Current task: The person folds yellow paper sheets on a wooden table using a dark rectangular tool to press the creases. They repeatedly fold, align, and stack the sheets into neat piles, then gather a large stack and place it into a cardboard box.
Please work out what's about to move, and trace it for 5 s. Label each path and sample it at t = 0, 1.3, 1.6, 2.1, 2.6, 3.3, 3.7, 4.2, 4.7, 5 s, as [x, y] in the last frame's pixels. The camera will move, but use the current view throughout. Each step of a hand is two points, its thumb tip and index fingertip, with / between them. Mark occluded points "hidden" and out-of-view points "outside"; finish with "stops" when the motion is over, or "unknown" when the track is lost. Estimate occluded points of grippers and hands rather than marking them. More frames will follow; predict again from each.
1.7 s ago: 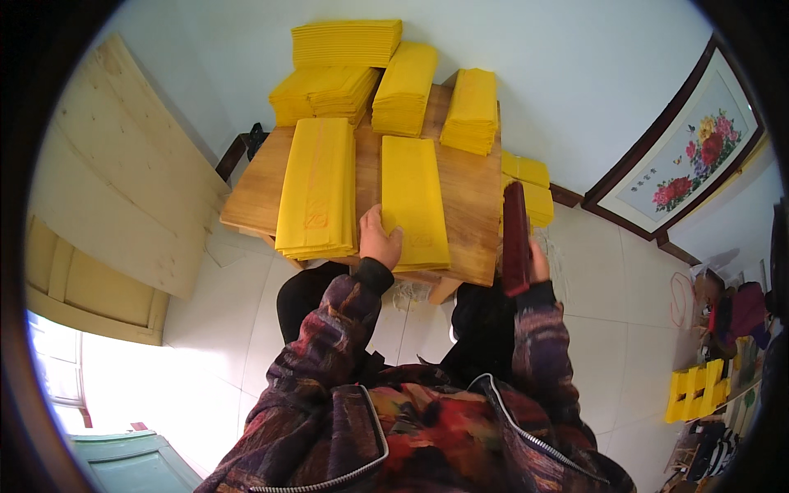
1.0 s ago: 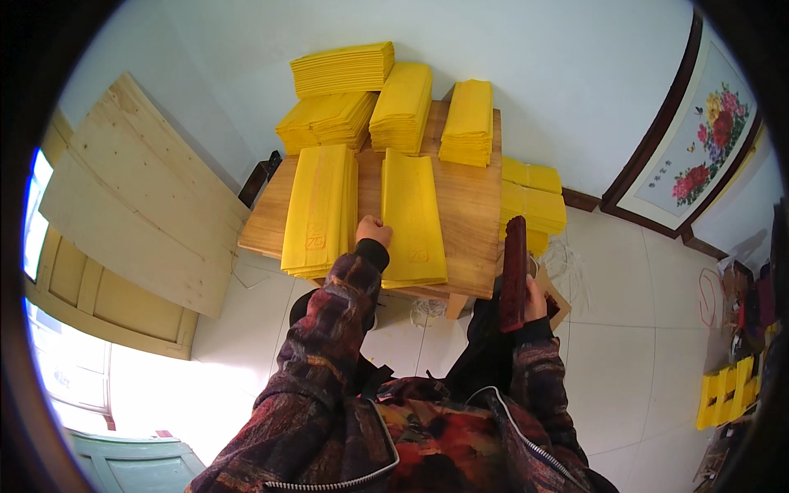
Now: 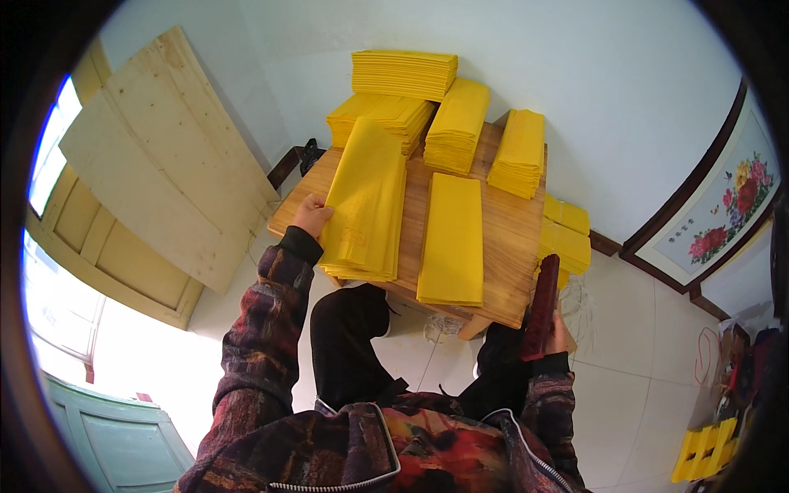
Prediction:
dark red wooden stamp block: [541, 308] [472, 228] [467, 233] [469, 235] [468, 235] [543, 244] [548, 311] stops
folded yellow paper sheet: [452, 238] [452, 238] [452, 238] [452, 238] [452, 238] [452, 238] [453, 238] [451, 238] [454, 230] [406, 199]
left hand: [333, 209]/[329, 205] [420, 337]/[420, 334] [416, 335]/[417, 331] [454, 325]/[461, 308] [462, 332]/[471, 304] [461, 312]/[464, 284] [429, 246]/[420, 235] [430, 245]/[418, 239] [433, 236]/[430, 222] [383, 212]/[381, 193]
right hand: [554, 314]/[542, 305] [473, 224]/[487, 224] [466, 229]/[482, 226] [466, 231]/[480, 232] [463, 229]/[479, 233] [561, 241]/[547, 233] [564, 316]/[550, 309] stops

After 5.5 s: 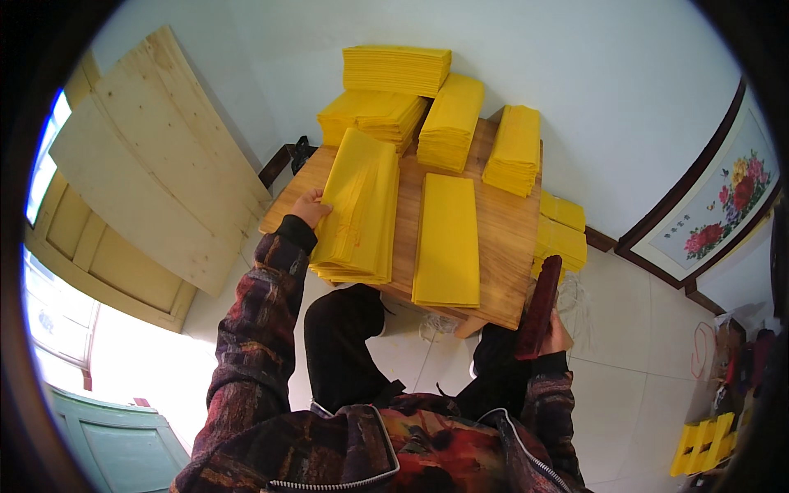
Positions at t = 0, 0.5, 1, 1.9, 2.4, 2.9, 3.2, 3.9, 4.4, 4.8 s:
dark red wooden stamp block: [539, 308] [538, 308] [483, 238] [464, 237] [462, 237] [473, 229] [551, 301] [542, 311] stops
folded yellow paper sheet: [448, 239] [448, 239] [448, 239] [448, 239] [448, 239] [448, 239] [449, 238] [447, 234] [419, 196] [354, 196]
left hand: [329, 207]/[330, 196] [333, 209]/[330, 196] [395, 305]/[398, 292] [453, 330]/[460, 308] [456, 337]/[466, 307] [456, 327]/[462, 300] [429, 261]/[423, 245] [420, 242]/[414, 236] [396, 219]/[389, 208] [329, 202]/[330, 192]
right hand: [557, 310]/[545, 298] [557, 309]/[545, 299] [485, 233]/[494, 240] [461, 233]/[477, 233] [459, 235]/[476, 232] [484, 221]/[486, 227] [564, 302]/[551, 292] [557, 316]/[544, 305] stops

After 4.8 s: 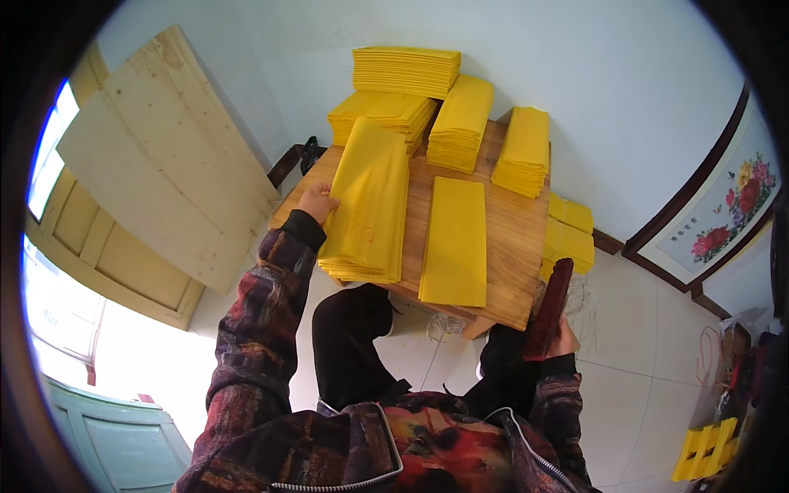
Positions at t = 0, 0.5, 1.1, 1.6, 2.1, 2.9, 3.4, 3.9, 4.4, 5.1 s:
dark red wooden stamp block: [550, 309] [548, 310] [481, 232] [470, 237] [468, 237] [550, 244] [556, 310] stops
folded yellow paper sheet: [455, 240] [455, 240] [455, 240] [455, 240] [455, 240] [455, 240] [457, 239] [460, 237] [466, 223] [367, 197]
left hand: [339, 201]/[340, 191] [338, 203]/[335, 187] [440, 330]/[447, 315] [450, 327]/[455, 307] [457, 326]/[463, 305] [451, 311]/[456, 291] [433, 251]/[426, 239] [433, 242]/[426, 241] [441, 228]/[442, 214] [337, 198]/[340, 186]
right hand: [565, 313]/[551, 303] [563, 313]/[551, 304] [481, 227]/[494, 228] [467, 233]/[481, 233] [464, 233]/[479, 233] [562, 241]/[548, 239] [570, 314]/[559, 303] [570, 315]/[558, 302] stops

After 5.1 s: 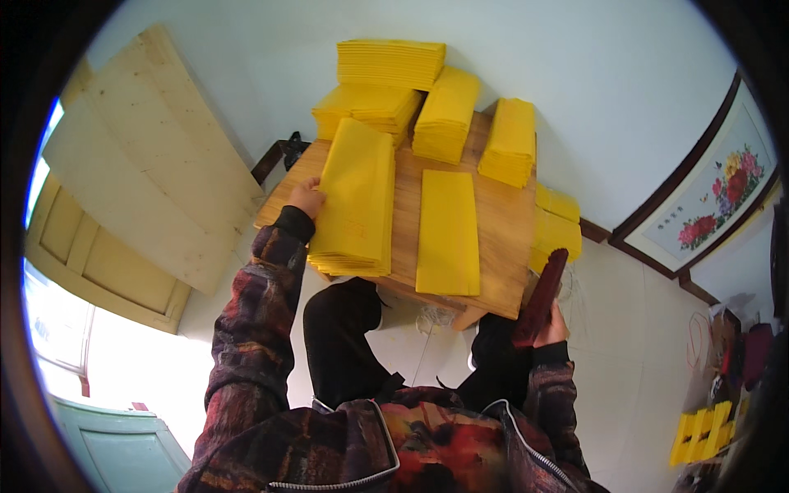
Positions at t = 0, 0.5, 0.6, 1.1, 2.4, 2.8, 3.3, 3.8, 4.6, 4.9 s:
dark red wooden stamp block: [542, 297] [485, 231] [475, 222] [464, 224] [460, 226] [457, 225] [595, 302] [541, 361] [533, 360] [544, 339]
left hand: [323, 192]/[326, 180] [406, 300]/[413, 288] [429, 324]/[435, 313] [448, 323]/[454, 305] [463, 327]/[470, 297] [459, 324]/[467, 295] [450, 322]/[459, 292] [408, 282]/[396, 258] [424, 286]/[399, 270] [426, 283]/[409, 262]
right hand: [554, 301]/[542, 292] [492, 226]/[493, 235] [476, 217]/[484, 221] [463, 219]/[478, 217] [458, 221]/[472, 226] [456, 218]/[466, 228] [605, 300]/[594, 294] [548, 359]/[542, 367] [524, 361]/[526, 368] [563, 320]/[562, 321]

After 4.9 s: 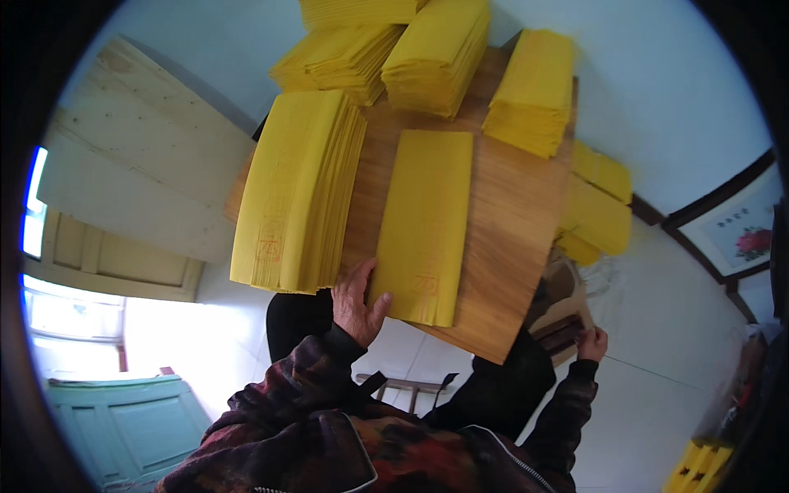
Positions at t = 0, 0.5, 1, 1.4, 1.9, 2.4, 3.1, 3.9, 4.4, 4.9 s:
thick stack of stamped yellow paper: [297, 191] [297, 191] [297, 191] [297, 191] [297, 191] [297, 191] [297, 191] [310, 189] [333, 217] [345, 227]
folded yellow paper sheet: [425, 226] [425, 226] [438, 233] [431, 266] [433, 275] [306, 171] [308, 177] hidden hidden hidden
left hand: [389, 295]/[372, 264] [400, 303]/[392, 276] [401, 294]/[392, 272] [391, 323]/[397, 301] [389, 333]/[398, 295] [262, 232]/[269, 192] [270, 236]/[275, 201] [275, 162]/[300, 167] [301, 187]/[330, 194] [293, 222]/[287, 174]
right hand: [588, 328]/[587, 328] [464, 307]/[474, 304] [468, 304]/[479, 304] [470, 317]/[473, 315] [468, 309]/[464, 294] [332, 186]/[333, 179] [333, 195]/[341, 189] [331, 164]/[349, 163] [370, 202]/[371, 196] [405, 216]/[393, 221]

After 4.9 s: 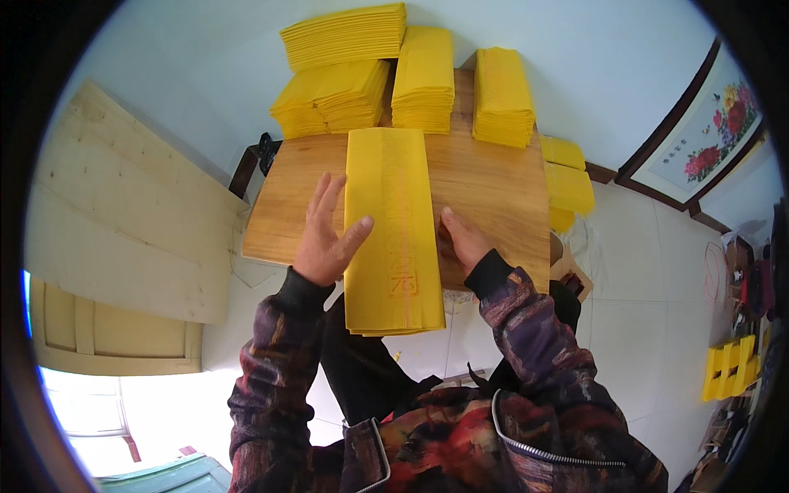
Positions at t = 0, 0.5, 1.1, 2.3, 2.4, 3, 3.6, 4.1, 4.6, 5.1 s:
thick stack of stamped yellow paper: [392, 230] [392, 230] [392, 233] [386, 274] [383, 275] [441, 150] [465, 155] [453, 152] [457, 157] [446, 221]
left hand: [369, 222]/[347, 185] [419, 249]/[395, 206] [417, 241]/[393, 200] [392, 299]/[362, 252] unknown
right hand: [446, 208]/[429, 219] [433, 212]/[423, 218] [447, 283]/[430, 285] [395, 279]/[371, 282] [398, 279]/[372, 281] [497, 184]/[483, 167] [520, 189]/[508, 173] [494, 195]/[481, 174] [501, 188]/[482, 172] [473, 191]/[460, 203]

